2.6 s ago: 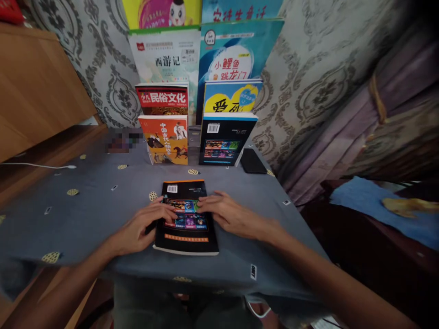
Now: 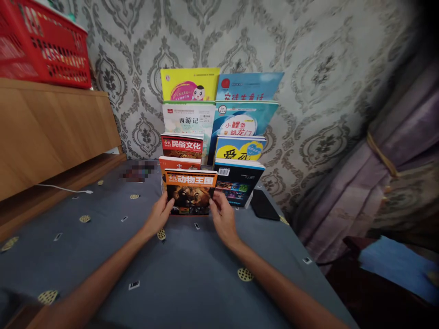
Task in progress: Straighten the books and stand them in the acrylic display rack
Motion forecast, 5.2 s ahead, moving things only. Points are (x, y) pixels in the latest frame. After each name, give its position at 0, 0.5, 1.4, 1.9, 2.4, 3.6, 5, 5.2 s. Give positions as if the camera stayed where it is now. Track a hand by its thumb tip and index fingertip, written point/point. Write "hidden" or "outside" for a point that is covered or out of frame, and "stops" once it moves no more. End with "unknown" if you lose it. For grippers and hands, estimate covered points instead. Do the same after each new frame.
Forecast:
animal book with lion cover and black back: (190, 193) (177, 164) (180, 178) stops
left hand: (173, 197)/(176, 191) (163, 169)/(163, 168) (164, 178)/(164, 173) (163, 178)/(165, 177) (163, 175)/(164, 177) (154, 184)/(156, 179) (145, 181)/(144, 181) (141, 179)/(139, 179)
right hand: (209, 198)/(207, 194) (200, 173)/(196, 166) (196, 187)/(196, 173) (195, 189)/(197, 174) (196, 190)/(197, 174) (195, 198)/(199, 180) (188, 219)/(182, 209) (187, 219)/(181, 209)

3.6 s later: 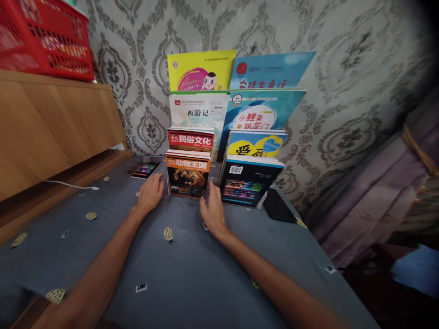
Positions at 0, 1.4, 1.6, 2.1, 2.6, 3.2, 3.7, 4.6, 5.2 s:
black paperback with red trim: (145, 169) (145, 168) (144, 174) (141, 176) (140, 176) (133, 191) (137, 201) (144, 222) (183, 247)
left hand: (160, 182)/(161, 176) (150, 178)/(150, 179) (146, 176)/(144, 176) (146, 178)/(143, 174) (145, 189)/(139, 185) (143, 192)/(138, 193) unknown
right hand: (203, 198)/(208, 179) (196, 220)/(190, 209) (195, 220)/(189, 209) (196, 220)/(188, 212) (194, 220)/(187, 214) (194, 220)/(186, 216) (195, 221)/(187, 217) (197, 218)/(189, 214) (243, 232)/(233, 224)

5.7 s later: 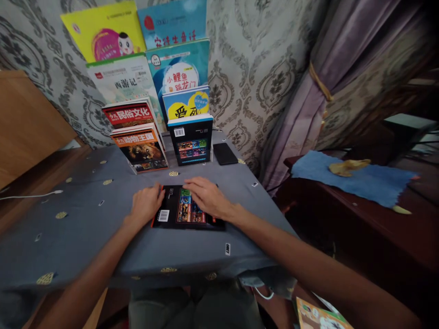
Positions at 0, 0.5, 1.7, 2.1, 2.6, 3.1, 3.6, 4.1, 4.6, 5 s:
black paperback with red trim: (189, 207) (192, 208) (190, 204) (194, 215) (191, 215) (193, 215) (197, 215) (199, 212) (197, 212) (197, 216)
left hand: (164, 191)/(161, 190) (167, 191)/(170, 188) (182, 219)/(184, 216) (165, 222)/(179, 218) (177, 216)/(179, 205) (177, 217)/(179, 207) (177, 214)/(180, 203) (212, 215)/(216, 199) (210, 253)/(229, 244) (192, 252)/(200, 227)
right hand: (190, 191)/(181, 189) (200, 202)/(196, 188) (211, 192)/(204, 185) (218, 221)/(220, 210) (205, 228)/(208, 224) (161, 197)/(165, 187) (206, 181)/(200, 176) (209, 175)/(201, 174) (205, 180)/(199, 176) (209, 206)/(205, 192)

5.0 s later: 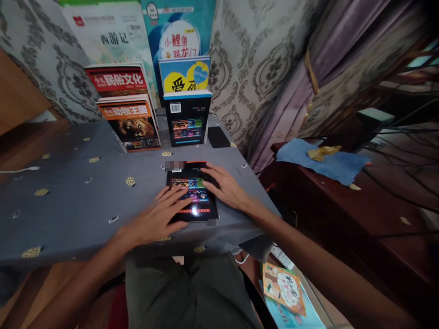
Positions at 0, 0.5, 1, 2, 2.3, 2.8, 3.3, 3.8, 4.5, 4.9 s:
black paperback with red trim: (191, 192) (190, 176) (187, 176) (188, 175) (186, 177) stops
left hand: (186, 223)/(194, 202) (193, 203)/(188, 182) (175, 167)/(178, 159) (176, 168)/(179, 160) (177, 169)/(177, 169) (174, 174)/(175, 173) (177, 172)/(176, 176) (177, 173)/(177, 176) (176, 173)/(177, 176) (174, 171)/(176, 172)
right hand: (203, 183)/(199, 171) (202, 177)/(194, 168) (194, 187)/(187, 173) (211, 209)/(207, 179) (209, 205)/(200, 185) (163, 170)/(162, 163) (184, 159)/(184, 152) (188, 167)/(189, 154) (204, 203)/(195, 185) (193, 184)/(184, 178)

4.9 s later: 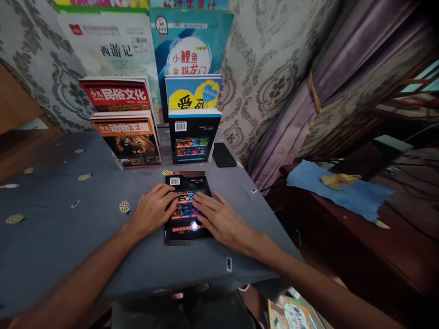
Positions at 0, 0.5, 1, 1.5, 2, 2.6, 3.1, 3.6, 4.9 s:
left hand: (176, 197)/(178, 197) (170, 193)/(174, 190) (171, 193)/(174, 189) (188, 184)/(191, 177) (203, 205)/(211, 197) (207, 241)/(218, 231) (207, 241)/(217, 232) (187, 243)/(188, 219) (190, 244)/(191, 221)
right hand: (198, 215)/(186, 205) (178, 192)/(170, 182) (198, 176)/(191, 175) (203, 162)/(195, 157) (201, 162)/(194, 162) (198, 170)/(193, 168) (205, 192)/(194, 186) (210, 258)/(193, 244) (192, 196)/(182, 193)

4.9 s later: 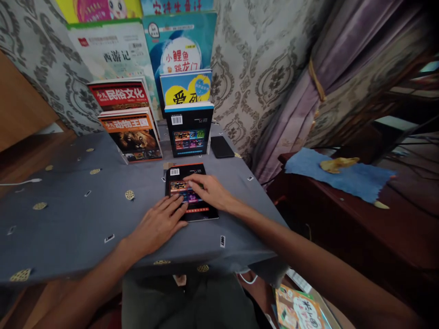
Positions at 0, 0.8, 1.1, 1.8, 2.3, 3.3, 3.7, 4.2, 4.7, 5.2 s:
black paperback with red trim: (190, 193) (189, 191) (189, 194) (184, 192) (184, 192) (178, 195) (180, 195) (178, 191) (176, 188) (176, 181)
left hand: (188, 224)/(189, 205) (199, 226)/(191, 205) (207, 223)/(202, 202) (182, 211)/(190, 210) (186, 217)/(191, 211) (179, 196)/(179, 191) (177, 196)/(180, 192) (191, 211)/(181, 193) (181, 206)/(184, 201) (180, 171)/(175, 184)
right hand: (189, 183)/(181, 181) (201, 173)/(194, 168) (201, 172)/(195, 168) (207, 166)/(201, 168) (207, 166)/(201, 167) (202, 168)/(199, 170) (196, 166)/(188, 164) (212, 182)/(203, 183) (213, 182)/(213, 193) (194, 163)/(186, 169)

